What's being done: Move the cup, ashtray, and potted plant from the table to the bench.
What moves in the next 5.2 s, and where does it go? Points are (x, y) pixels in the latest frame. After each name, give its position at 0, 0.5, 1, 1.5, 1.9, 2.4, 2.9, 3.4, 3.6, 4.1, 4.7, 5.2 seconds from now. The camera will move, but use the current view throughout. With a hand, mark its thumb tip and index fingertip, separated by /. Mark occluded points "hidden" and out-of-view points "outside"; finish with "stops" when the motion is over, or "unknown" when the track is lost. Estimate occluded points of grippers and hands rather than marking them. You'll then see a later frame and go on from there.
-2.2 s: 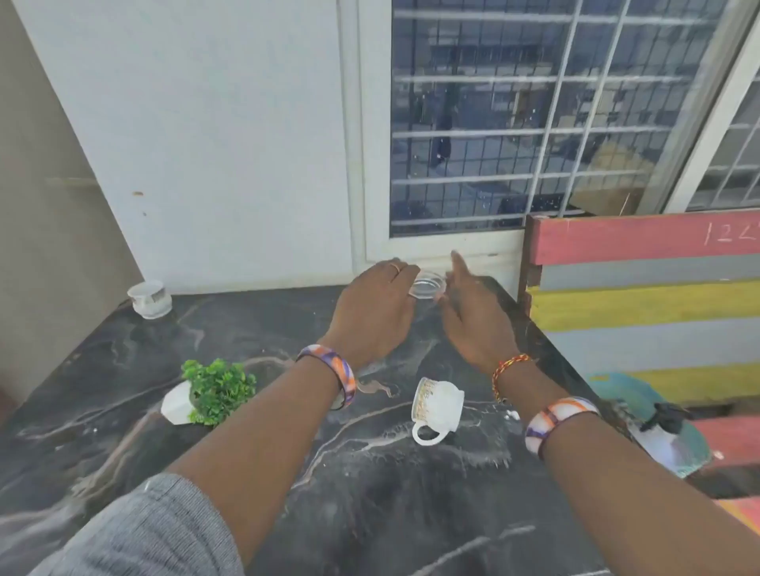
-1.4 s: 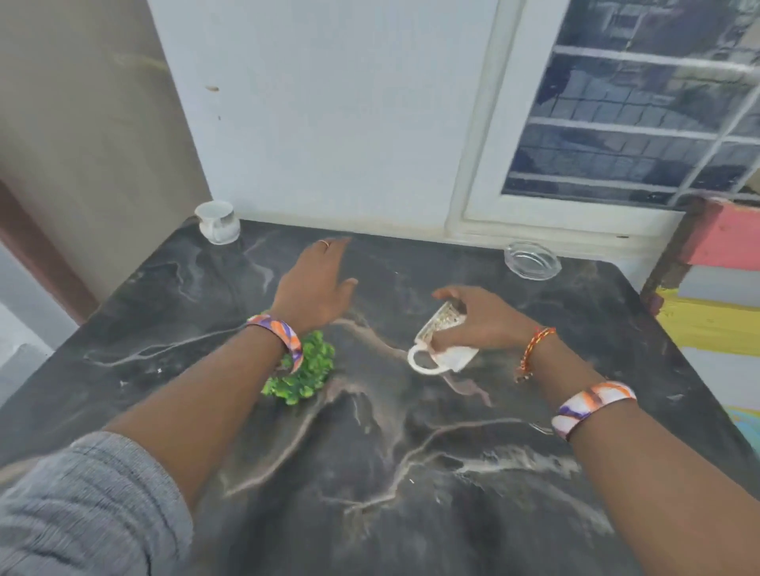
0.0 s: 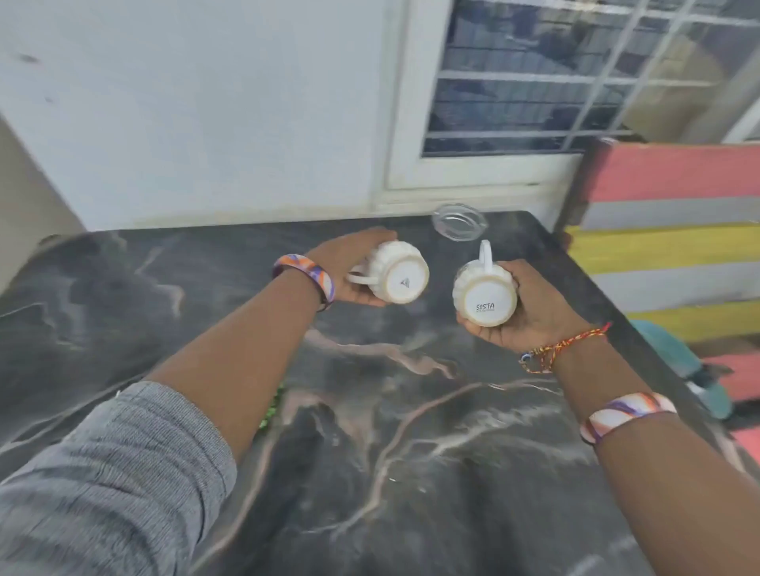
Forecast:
white cup with gold trim: (486, 292) outside outside outside outside outside stops
white cup with gold trim: (397, 272) outside outside outside (739, 356) (728, 361) (726, 371) stops
clear glass ashtray: (458, 221) (458, 221) (458, 221) (458, 221) (458, 221) (458, 221) (458, 221) (458, 221) (458, 221) (458, 221) (439, 234) (345, 280)
small green plant in white pot: (272, 407) (272, 407) (272, 407) (272, 407) (272, 407) (272, 407) (272, 407) (272, 407) (272, 407) (272, 407) (272, 407) (231, 393)
left hand: (397, 238)/(398, 252) outside outside outside (753, 354)/(716, 355) (753, 358)/(697, 355) outside/(744, 373) (707, 330)/(675, 320) (658, 311)/(631, 303) (506, 260)/(478, 241) (391, 279)/(360, 250) (185, 409)/(190, 375)
right hand: (486, 267)/(465, 276) outside outside outside outside/(757, 364) outside/(742, 360) outside/(754, 392) (703, 333)/(686, 334) (658, 322)/(642, 326) (481, 249)/(477, 212) (448, 242)/(445, 244) (352, 292)/(351, 289)

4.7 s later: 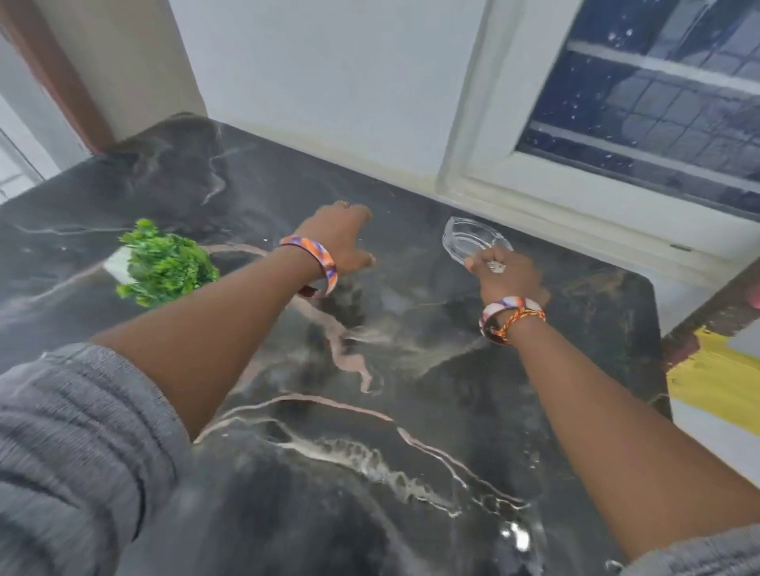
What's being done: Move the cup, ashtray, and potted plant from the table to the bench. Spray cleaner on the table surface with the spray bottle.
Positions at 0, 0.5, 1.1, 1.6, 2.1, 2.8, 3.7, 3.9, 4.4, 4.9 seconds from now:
clear glass ashtray: (474, 241) (314, 230) (364, 267) outside outside outside outside stops
small green plant in white pot: (160, 265) (174, 270) (253, 232) (730, 504) outside outside outside stops
left hand: (370, 256)/(363, 213) (118, 260)/(158, 244) (220, 286)/(243, 256) outside/(706, 552) outside outside outside outside outside outside
right hand: (473, 254)/(475, 256) (307, 242)/(317, 242) (388, 274)/(369, 301) outside outside outside outside outside outside outside

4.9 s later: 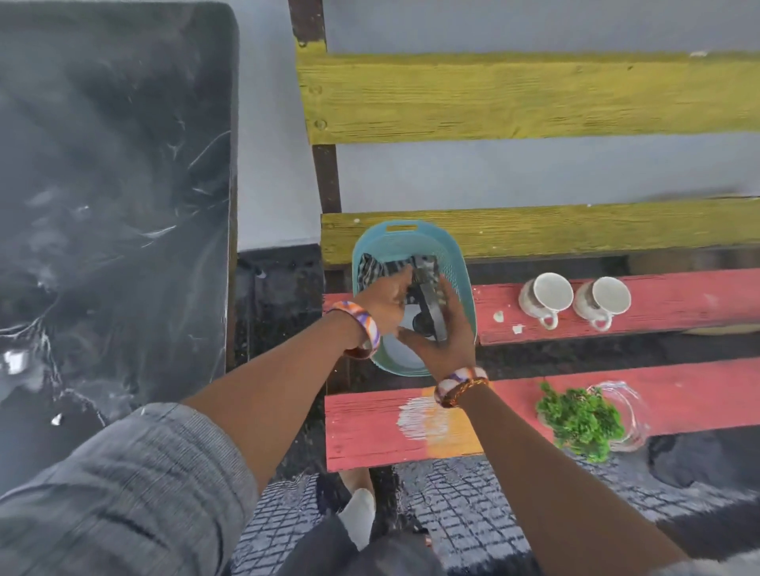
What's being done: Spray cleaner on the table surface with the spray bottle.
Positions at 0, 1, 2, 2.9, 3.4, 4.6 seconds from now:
white spray bottle with black trigger: (420, 321) (185, 428) outside outside outside outside
left hand: (389, 316)/(400, 278) outside outside outside outside outside
right hand: (399, 327)/(436, 277) outside outside outside outside outside

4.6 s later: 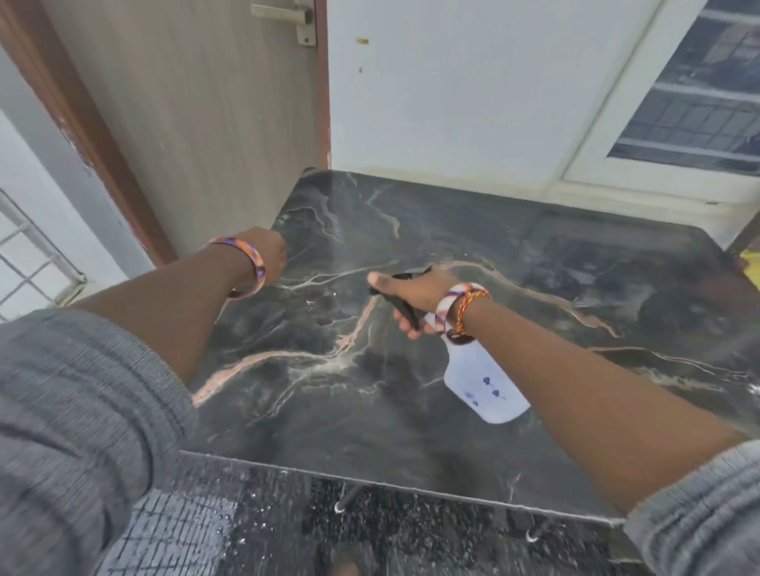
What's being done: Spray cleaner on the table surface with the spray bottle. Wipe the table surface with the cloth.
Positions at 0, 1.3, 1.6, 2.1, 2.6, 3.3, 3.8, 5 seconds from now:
white spray bottle with black trigger: (481, 372) outside outside outside outside outside outside outside
left hand: (272, 258)/(275, 261) (683, 365)/(681, 367) outside outside outside outside/(756, 395) outside outside
right hand: (363, 274)/(390, 307) outside outside outside outside outside outside outside

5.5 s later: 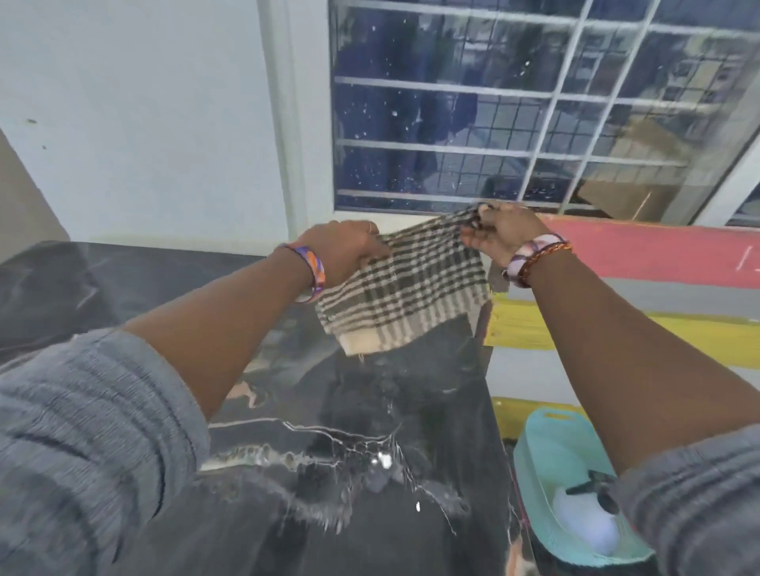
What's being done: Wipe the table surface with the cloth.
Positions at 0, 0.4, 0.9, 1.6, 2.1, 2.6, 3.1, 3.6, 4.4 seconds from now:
checkered cloth: (406, 285) (414, 337) (416, 333) (377, 295) (265, 303) (438, 323) (361, 344) (245, 380) outside
left hand: (362, 254)/(392, 247) (410, 298)/(415, 289) (328, 299)/(333, 297) (261, 270)/(268, 270) (217, 271)/(227, 270) (312, 293)/(321, 295) (224, 299)/(234, 302) (181, 322)/(202, 307) (246, 443)/(276, 428)
right hand: (476, 214)/(475, 208) (484, 270)/(485, 277) (404, 304)/(442, 300) (354, 269)/(368, 261) (236, 289)/(246, 272) (431, 298)/(456, 292) (338, 322)/(357, 304) (222, 364)/(242, 336) outside

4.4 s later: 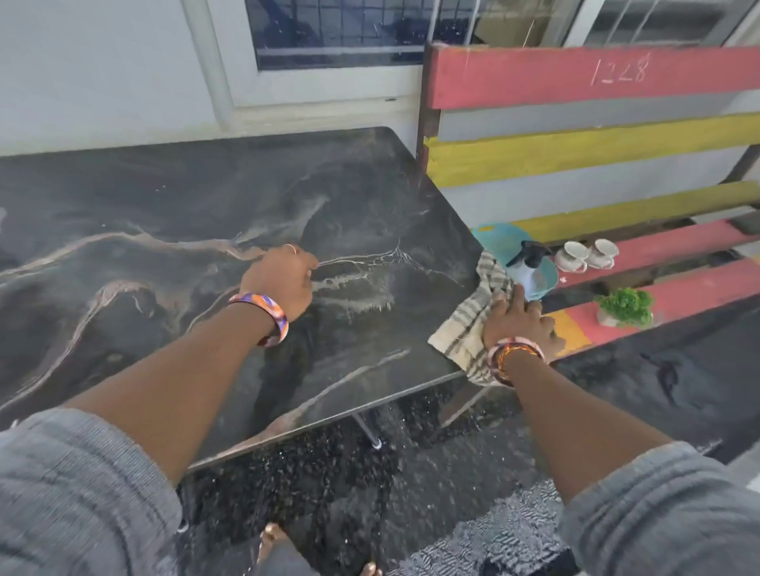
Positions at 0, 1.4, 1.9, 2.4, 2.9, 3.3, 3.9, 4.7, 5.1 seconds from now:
checkered cloth: (484, 323) (258, 396) (478, 338) (480, 313) (415, 202) (390, 160) (309, 190) (481, 323) (291, 389)
left hand: (298, 272)/(312, 260) (164, 327)/(184, 325) (328, 289)/(341, 287) (341, 234)/(351, 235) (325, 147)/(334, 150) (299, 142)/(307, 135) (232, 169)/(240, 169) (259, 281)/(280, 268) (31, 355)/(63, 342)
right hand: (505, 301)/(523, 285) (241, 439)/(264, 400) (468, 353)/(490, 308) (466, 269)/(507, 267) (413, 158)/(427, 177) (387, 136)/(396, 133) (269, 179)/(266, 164) (464, 307)/(485, 288) (253, 366)/(290, 332)

